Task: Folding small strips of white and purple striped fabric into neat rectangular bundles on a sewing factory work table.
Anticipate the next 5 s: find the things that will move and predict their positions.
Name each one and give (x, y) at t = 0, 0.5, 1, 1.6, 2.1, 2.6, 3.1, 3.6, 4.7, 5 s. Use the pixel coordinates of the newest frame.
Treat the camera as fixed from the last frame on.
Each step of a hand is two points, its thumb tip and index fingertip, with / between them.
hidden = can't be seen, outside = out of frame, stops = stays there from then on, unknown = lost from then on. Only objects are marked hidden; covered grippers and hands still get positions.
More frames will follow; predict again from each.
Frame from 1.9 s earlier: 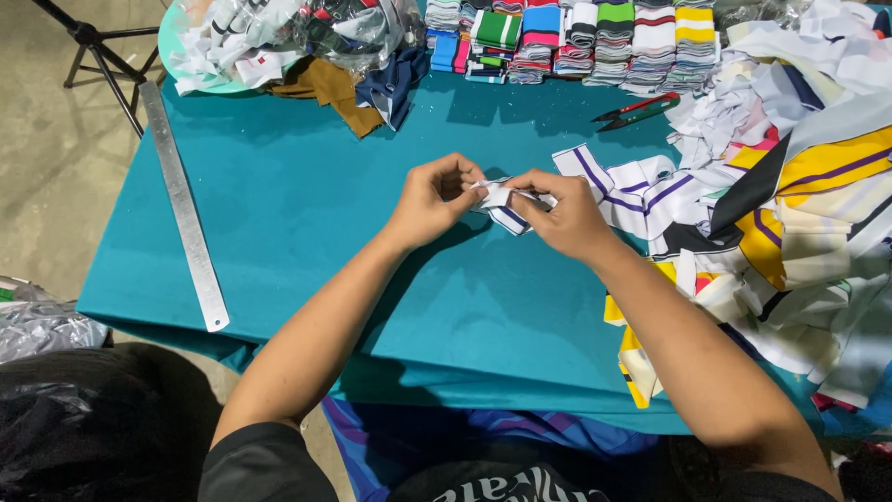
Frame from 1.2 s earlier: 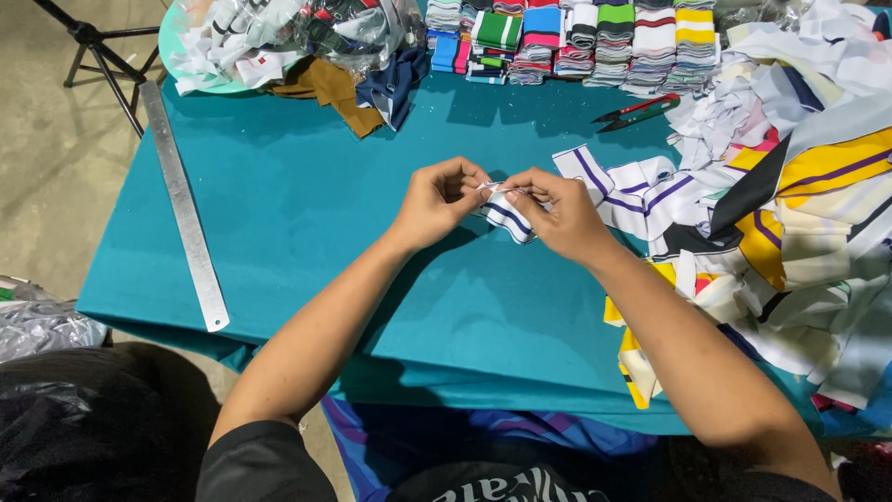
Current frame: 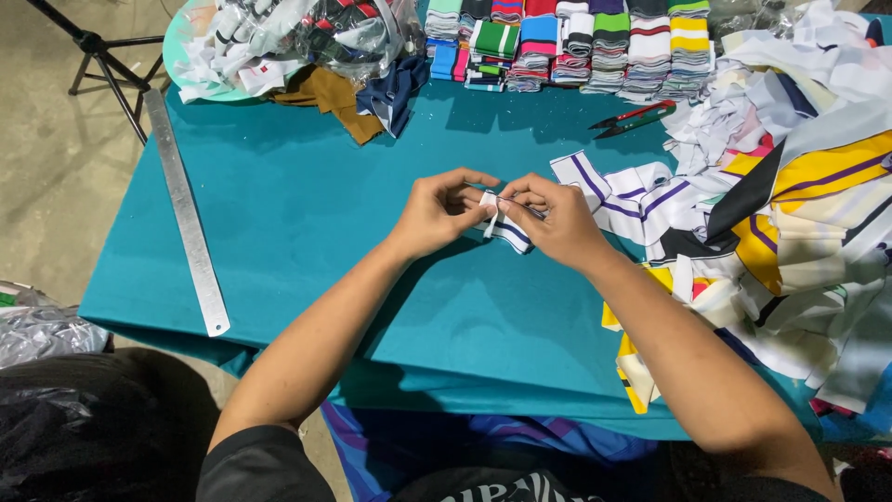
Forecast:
white fabric strip with dark purple stripe: (506, 223) (506, 224) (507, 225) (512, 227) (507, 223) (508, 225) (500, 198) (499, 180) (522, 187) (514, 195)
left hand: (494, 210)/(502, 183) (496, 210)/(500, 184) (493, 209)/(492, 184) (496, 206)/(505, 200) (492, 203)/(500, 200) (499, 212)/(499, 203) (456, 173)/(455, 172) (435, 155)/(439, 151) (489, 205)/(504, 192) (480, 202)/(502, 192)
right hand: (501, 200)/(499, 197) (503, 199)/(504, 197) (503, 207)/(506, 202) (505, 205)/(503, 200) (501, 198)/(501, 196) (504, 202)/(500, 200) (548, 209)/(538, 199) (561, 188)/(554, 196) (547, 212)/(524, 134) (547, 194)/(536, 186)

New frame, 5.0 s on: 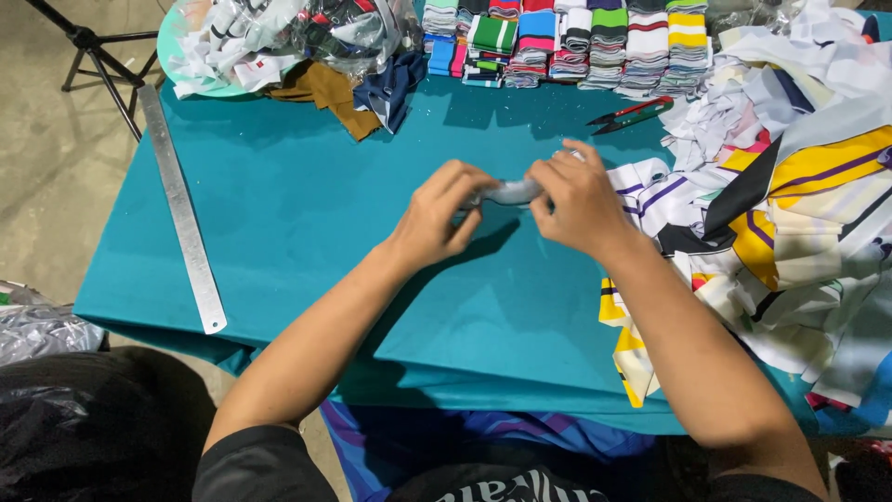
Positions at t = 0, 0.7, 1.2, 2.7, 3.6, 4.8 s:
white fabric strip with dark purple stripe: (513, 192) (516, 185) (514, 186) (530, 195) (517, 179) (493, 195)
left hand: (479, 199)/(501, 189) (470, 196)/(480, 190) (462, 190)/(480, 185) (472, 201)/(488, 199) (443, 173)/(465, 162) (428, 162)/(445, 158)
right hand: (545, 191)/(534, 183) (570, 178)/(554, 178) (577, 177)/(562, 173) (603, 174)/(588, 163) (585, 181)/(574, 150) (544, 214)/(546, 215)

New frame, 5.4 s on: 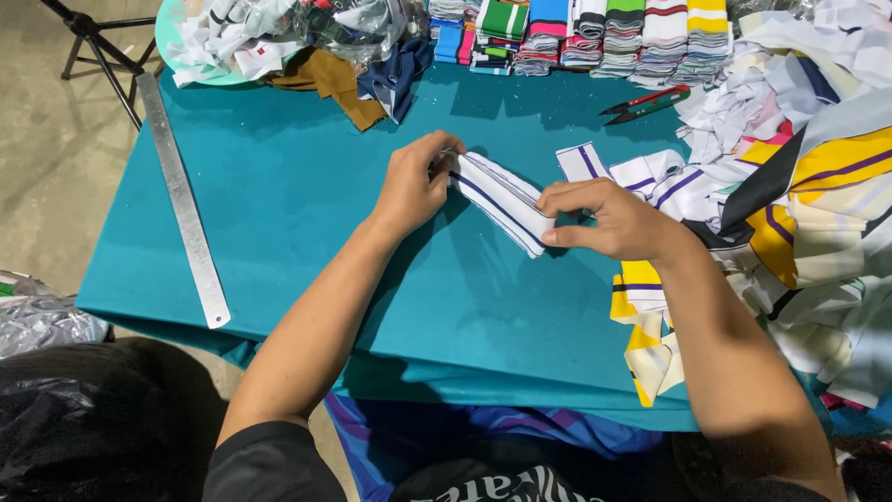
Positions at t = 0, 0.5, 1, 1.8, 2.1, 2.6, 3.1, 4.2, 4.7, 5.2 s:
white fabric strip with dark purple stripe: (502, 201) (506, 182) (501, 165) (507, 158) (534, 165) (541, 177) (495, 201) (550, 180) (537, 177) (536, 183)
left hand: (444, 160)/(462, 152) (435, 154)/(450, 143) (430, 141)/(445, 134) (435, 141)/(455, 130) (469, 175)/(480, 150) (481, 192)/(491, 190) (493, 185)/(504, 194) (524, 180)/(533, 180) (512, 184)/(517, 183) (511, 182)/(522, 183)
right hand: (543, 231)/(531, 234) (563, 211)/(545, 203) (558, 191)/(552, 197) (576, 171)/(568, 160) (603, 151)/(597, 141) (610, 155)/(599, 154) (500, 204)/(496, 196) (565, 181)/(568, 177) (565, 183)/(549, 186) (550, 191)/(547, 188)

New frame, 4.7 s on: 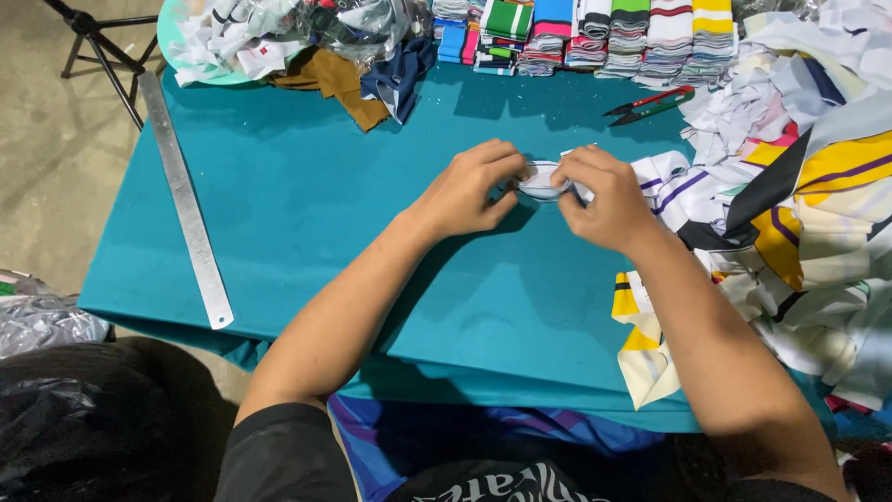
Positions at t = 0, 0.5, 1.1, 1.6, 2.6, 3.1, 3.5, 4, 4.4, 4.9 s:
white fabric strip with dark purple stripe: (541, 180) (540, 185) (539, 189) (538, 188) (538, 184) (541, 190) (538, 186) (534, 184) (539, 184) (535, 200)
left hand: (516, 187)/(521, 186) (514, 184)/(526, 185) (510, 193)/(523, 188) (508, 196)/(527, 181) (521, 185)/(536, 177) (526, 190)/(550, 180) (525, 181)/(537, 181) (517, 181)/(524, 176) (515, 188)/(517, 178) (524, 197)/(529, 191)
right hand: (569, 186)/(553, 189) (553, 193)/(551, 191) (558, 195)/(562, 197) (562, 193)/(564, 191) (565, 182)/(549, 180) (571, 175)/(558, 180) (568, 178)/(554, 182) (569, 180)/(553, 175) (565, 176)/(561, 169) (552, 178)/(545, 175)

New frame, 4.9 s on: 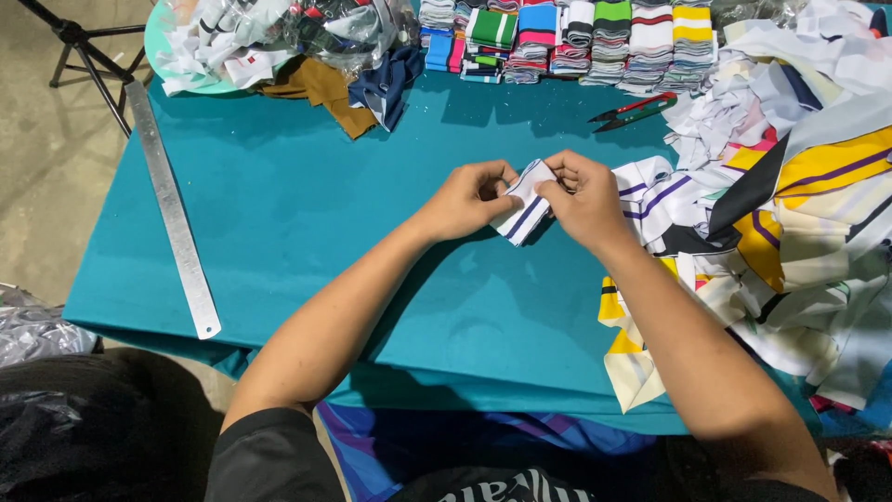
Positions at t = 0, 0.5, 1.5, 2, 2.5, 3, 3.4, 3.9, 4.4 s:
white fabric strip with dark purple stripe: (524, 204) (519, 191) (526, 184) (525, 191) (520, 193) (514, 192) (515, 188) (521, 193) (523, 196)
left hand: (513, 201)/(519, 195) (512, 186)/(518, 183) (515, 183)/(520, 174) (509, 179)/(513, 175) (510, 176)/(523, 176) stops
right hand: (540, 182)/(534, 179) (524, 180)/(518, 179) (526, 184)/(519, 169) (542, 183)/(519, 172) (546, 186)/(515, 173) (518, 191)/(505, 176) (516, 200)/(512, 196) (522, 185)/(530, 164) (531, 181)/(528, 184)

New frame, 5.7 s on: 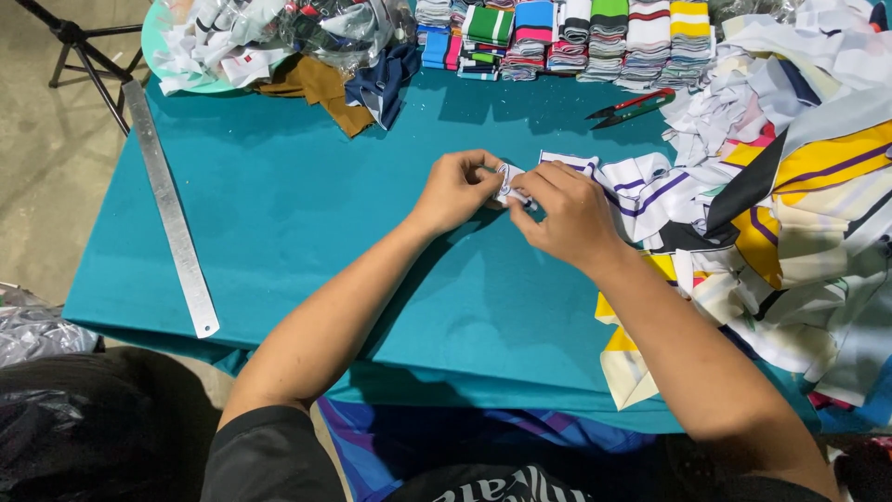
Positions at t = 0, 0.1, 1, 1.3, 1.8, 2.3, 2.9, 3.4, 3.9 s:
white fabric strip with dark purple stripe: (511, 187) (511, 186) (519, 182) (518, 181) (519, 184) (524, 181) (517, 168) (521, 164) (496, 150)
left hand: (507, 177)/(511, 175) (507, 176)/(509, 175) (522, 187)/(528, 172) (518, 186)/(521, 170) (516, 178)/(518, 168) (516, 173)/(519, 157) (501, 161)/(508, 161) (503, 158)/(503, 160) (488, 148)/(488, 150)
right hand: (513, 191)/(512, 189) (510, 196)/(513, 190) (534, 179)/(521, 164) (533, 181)/(527, 167) (528, 189)/(526, 179) (530, 176)/(525, 169) (518, 185)/(514, 178) (523, 175)/(520, 174) (509, 159)/(503, 155)

